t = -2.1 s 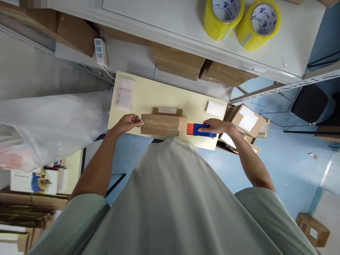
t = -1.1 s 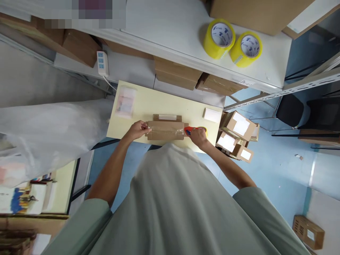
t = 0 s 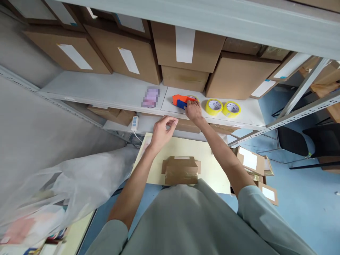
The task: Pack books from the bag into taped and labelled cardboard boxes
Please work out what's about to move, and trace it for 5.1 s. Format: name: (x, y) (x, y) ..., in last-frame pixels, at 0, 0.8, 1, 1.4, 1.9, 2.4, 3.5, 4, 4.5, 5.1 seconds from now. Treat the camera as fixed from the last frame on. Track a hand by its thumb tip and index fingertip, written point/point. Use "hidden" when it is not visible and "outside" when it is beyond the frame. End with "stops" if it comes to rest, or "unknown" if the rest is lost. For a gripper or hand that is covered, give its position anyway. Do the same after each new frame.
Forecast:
small cardboard box with white labels: (181, 171) (183, 169) (184, 166) (183, 165) (183, 157) (185, 158) (185, 161) (184, 162) (181, 164) (182, 165)
left hand: (176, 121)/(178, 123) (177, 174)/(171, 176) (182, 168)/(172, 169) (174, 164)/(171, 168) (169, 166)/(168, 161) (171, 170)/(171, 166) (167, 167)/(168, 160) (178, 166)/(180, 165) (175, 170)/(176, 165) (182, 174)/(177, 165)
right hand: (186, 107)/(187, 102) (196, 170)/(197, 170) (190, 167)/(196, 164) (194, 164)/(197, 164) (198, 163)/(199, 162) (195, 167)/(196, 170) (200, 170)/(201, 168) (197, 157)/(195, 155) (197, 150)/(194, 152) (198, 150)/(195, 152)

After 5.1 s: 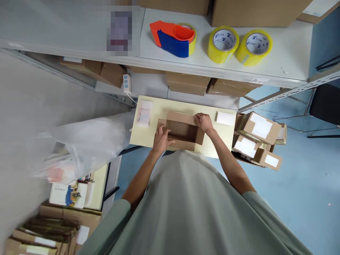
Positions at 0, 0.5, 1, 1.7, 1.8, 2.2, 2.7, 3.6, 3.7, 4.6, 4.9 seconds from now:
small cardboard box with white labels: (182, 130) (196, 132) (201, 135) (193, 131) (193, 131) (193, 131) (193, 131) (193, 131) (193, 131) (185, 130) (184, 133)
book in translucent white sleeve: (144, 113) (143, 112) (147, 114) (150, 109) (152, 110) (175, 120) (189, 121) (177, 132) stops
left hand: (176, 141)/(171, 132) (147, 120)/(145, 116) (144, 117)/(138, 116) (143, 116)/(141, 118) (146, 118)/(145, 118) (169, 126)/(169, 123) (169, 122)/(170, 123) (169, 129)/(173, 124) (170, 129)/(173, 125) (167, 130)/(170, 126) (163, 131)/(158, 120)
right hand: (196, 117)/(193, 118) (188, 123)/(188, 123) (174, 132)/(176, 132) (161, 125)/(164, 124) (155, 125)/(161, 120) (177, 128)/(178, 126) (194, 128)/(194, 126) (188, 131)/(187, 126) (189, 131)/(186, 127) (192, 134)/(189, 133) (196, 137)/(200, 135)

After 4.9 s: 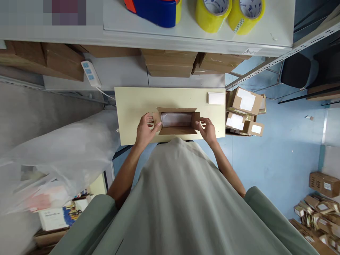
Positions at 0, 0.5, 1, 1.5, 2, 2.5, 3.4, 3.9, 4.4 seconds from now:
orange and blue tape dispenser: (154, 9) (154, 9) (154, 9) (154, 9) (154, 9) (154, 9) outside (147, 39) (152, 110)
left hand: (159, 123)/(150, 112) (166, 126)/(159, 110) (162, 121)/(159, 108) (161, 121)/(161, 120) (158, 119)/(159, 117) (158, 119)/(159, 118) (112, 37)/(121, 35) (100, 67)/(102, 58) (103, 119)/(105, 112)
right hand: (196, 121)/(198, 119) (187, 126)/(189, 120) (192, 119)/(195, 106) (193, 119)/(191, 117) (189, 119)/(188, 117) (189, 119)/(188, 118) (150, 13)/outside (148, 53)/(159, 43) (152, 120)/(155, 113)

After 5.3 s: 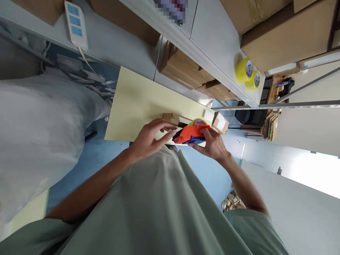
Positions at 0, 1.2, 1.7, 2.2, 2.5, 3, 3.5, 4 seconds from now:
small cardboard box with white labels: (175, 121) (175, 121) (175, 121) (173, 123) (173, 125) (175, 125) stops
orange and blue tape dispenser: (192, 134) (199, 132) (189, 125) (188, 125) (185, 127) (185, 129) (194, 130) (189, 128)
left hand: (176, 132)/(176, 130) (162, 119)/(159, 124) (168, 119)/(165, 123) (166, 124)/(163, 118) (175, 132)/(176, 116) (174, 130)/(178, 123) (174, 132)/(176, 124) (175, 124)/(174, 123)
right hand: (188, 143)/(195, 132) (194, 132)/(208, 134) (185, 125)/(198, 127) (183, 125)/(196, 126) (180, 129)/(194, 127) (183, 132)/(195, 129) (192, 131)/(200, 130) (191, 130)/(195, 128)

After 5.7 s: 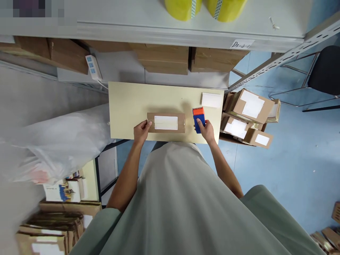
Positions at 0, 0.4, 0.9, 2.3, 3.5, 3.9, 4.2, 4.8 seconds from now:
small cardboard box with white labels: (166, 123) (165, 122) (141, 109) (134, 109) stops
orange and blue tape dispenser: (199, 120) (189, 117) (163, 119) (171, 143) (188, 140) (184, 130) stops
left hand: (152, 121)/(151, 124) (149, 121)/(149, 127) (126, 121)/(126, 119) (147, 150)/(154, 147) (148, 139)/(146, 137) (146, 126)/(141, 125) (145, 122)/(141, 121) (139, 124)/(142, 124)
right hand: (196, 120)/(198, 123) (185, 116)/(191, 123) (157, 119)/(161, 121) (165, 153)/(172, 141) (183, 145)/(192, 134) (178, 134)/(188, 126) (177, 132)/(186, 124) (176, 132)/(184, 127)

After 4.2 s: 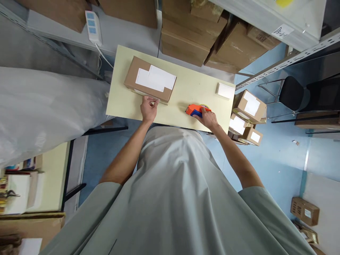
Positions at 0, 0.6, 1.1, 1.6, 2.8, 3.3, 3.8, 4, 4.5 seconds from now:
small cardboard box with white labels: (150, 80) (150, 80) (151, 82) hidden (170, 86) (174, 89) (177, 90) (178, 93) (176, 97)
orange and blue tape dispenser: (198, 111) (198, 113) (197, 113) (189, 115) (195, 117) (199, 121) (201, 118) (199, 114) (178, 117)
left hand: (158, 100)/(153, 98) (153, 100)/(154, 101) (164, 91)/(163, 99) unknown
right hand: (193, 114)/(201, 109) (192, 115)/(199, 112) (192, 115)/(197, 112) (185, 120)/(189, 114) (193, 123)/(194, 117) (198, 127)/(199, 120) (200, 124)/(201, 118) (198, 119)/(198, 113) (183, 120)/(178, 120)

